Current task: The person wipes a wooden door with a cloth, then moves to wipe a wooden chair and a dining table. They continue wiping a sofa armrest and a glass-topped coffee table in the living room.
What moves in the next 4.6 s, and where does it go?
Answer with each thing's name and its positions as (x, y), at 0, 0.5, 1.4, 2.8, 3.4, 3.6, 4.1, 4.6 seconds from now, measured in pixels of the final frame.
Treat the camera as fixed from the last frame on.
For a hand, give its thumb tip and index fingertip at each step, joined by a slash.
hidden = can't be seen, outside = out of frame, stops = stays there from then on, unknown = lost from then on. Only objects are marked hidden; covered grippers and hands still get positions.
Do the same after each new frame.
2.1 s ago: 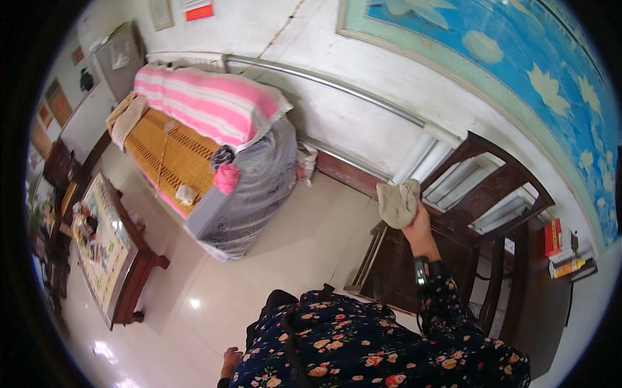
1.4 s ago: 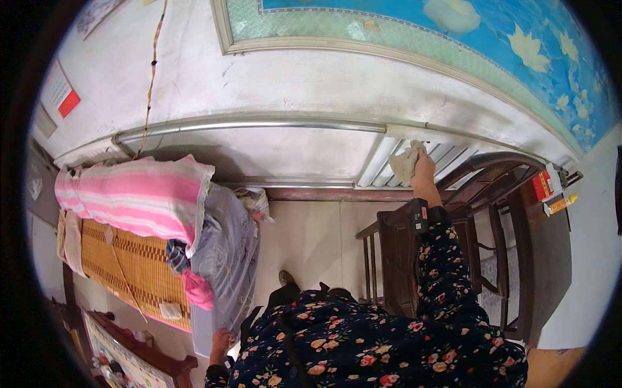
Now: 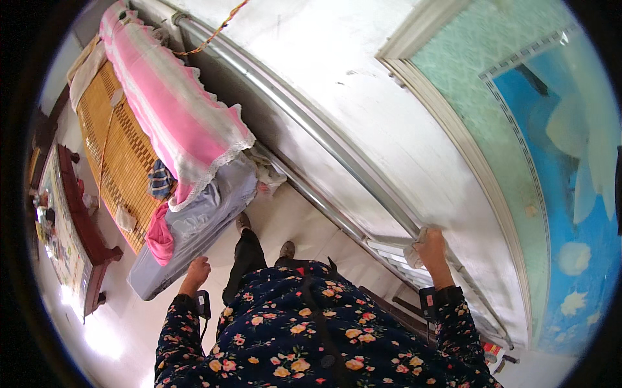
beige cleaning cloth: (414, 250) (354, 185) (225, 68) (416, 243) (371, 204) (318, 168) (296, 96) (368, 178)
left hand: (207, 268)/(207, 262) (204, 274)/(202, 266) (195, 284)/(192, 279) (228, 309)/(224, 301) (203, 306)/(200, 298) (197, 305)/(193, 297) (178, 305)/(173, 296) (229, 330)/(225, 322)
right hand: (415, 244)/(423, 236) (350, 179)/(360, 165) (218, 50)/(223, 43) (415, 242)/(421, 225) (372, 194)/(378, 177) (331, 144)/(323, 139) (295, 98)/(300, 82) (366, 192)/(370, 174)

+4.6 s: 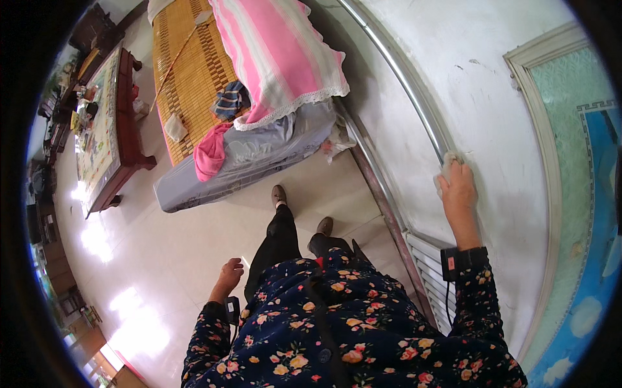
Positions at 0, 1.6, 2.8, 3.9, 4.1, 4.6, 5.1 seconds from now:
beige cleaning cloth: (448, 167) (387, 237) (210, 185) (183, 121) (149, 105) (105, 161) (105, 161)
left hand: (239, 271)/(239, 262) (209, 276)/(207, 269) (167, 309)/(166, 304) (117, 243)/(119, 237) (117, 244)/(119, 238) (122, 242)/(123, 237) (106, 214)/(108, 209)
right hand: (441, 180)/(452, 163) (385, 248)/(380, 242) (178, 189)/(179, 177) (156, 113)/(160, 108) (109, 109)/(110, 103) (114, 131)/(119, 127) (168, 105)/(176, 107)

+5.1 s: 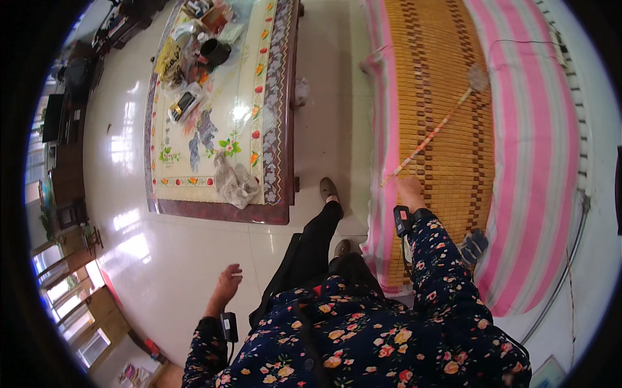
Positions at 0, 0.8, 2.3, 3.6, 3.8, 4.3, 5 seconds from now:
beige cleaning cloth: (235, 180) (235, 180) (227, 178) (206, 135) (183, 157) (216, 219) (203, 158)
left hand: (239, 279)/(237, 266) (244, 199)/(236, 199) (243, 164)/(218, 169) (213, 130)/(200, 127) (190, 152)/(177, 152) (223, 208)/(208, 212) (210, 160)/(197, 155)
right hand: (395, 178)/(402, 184) (444, 183)/(449, 185) (268, 65)/(260, 55) unknown

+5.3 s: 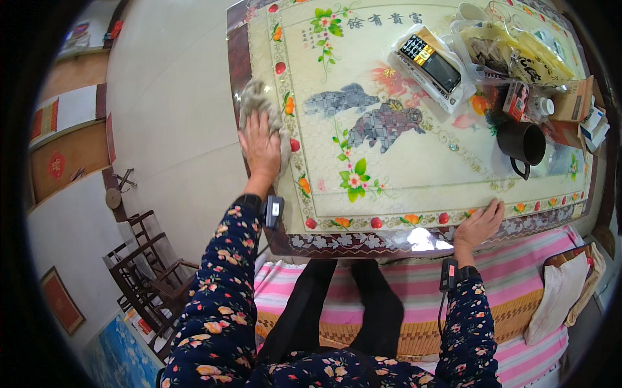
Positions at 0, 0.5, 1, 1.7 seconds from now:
beige cleaning cloth: (260, 112) (321, 199) (448, 126) (320, 179)
left hand: (275, 136)/(265, 113) (349, 213)/(333, 193) (472, 157)/(467, 128) (336, 203)/(326, 180)
right hand: (481, 209)/(497, 199) (473, 207)/(492, 196) (507, 200)/(517, 186) (514, 194)/(522, 179)

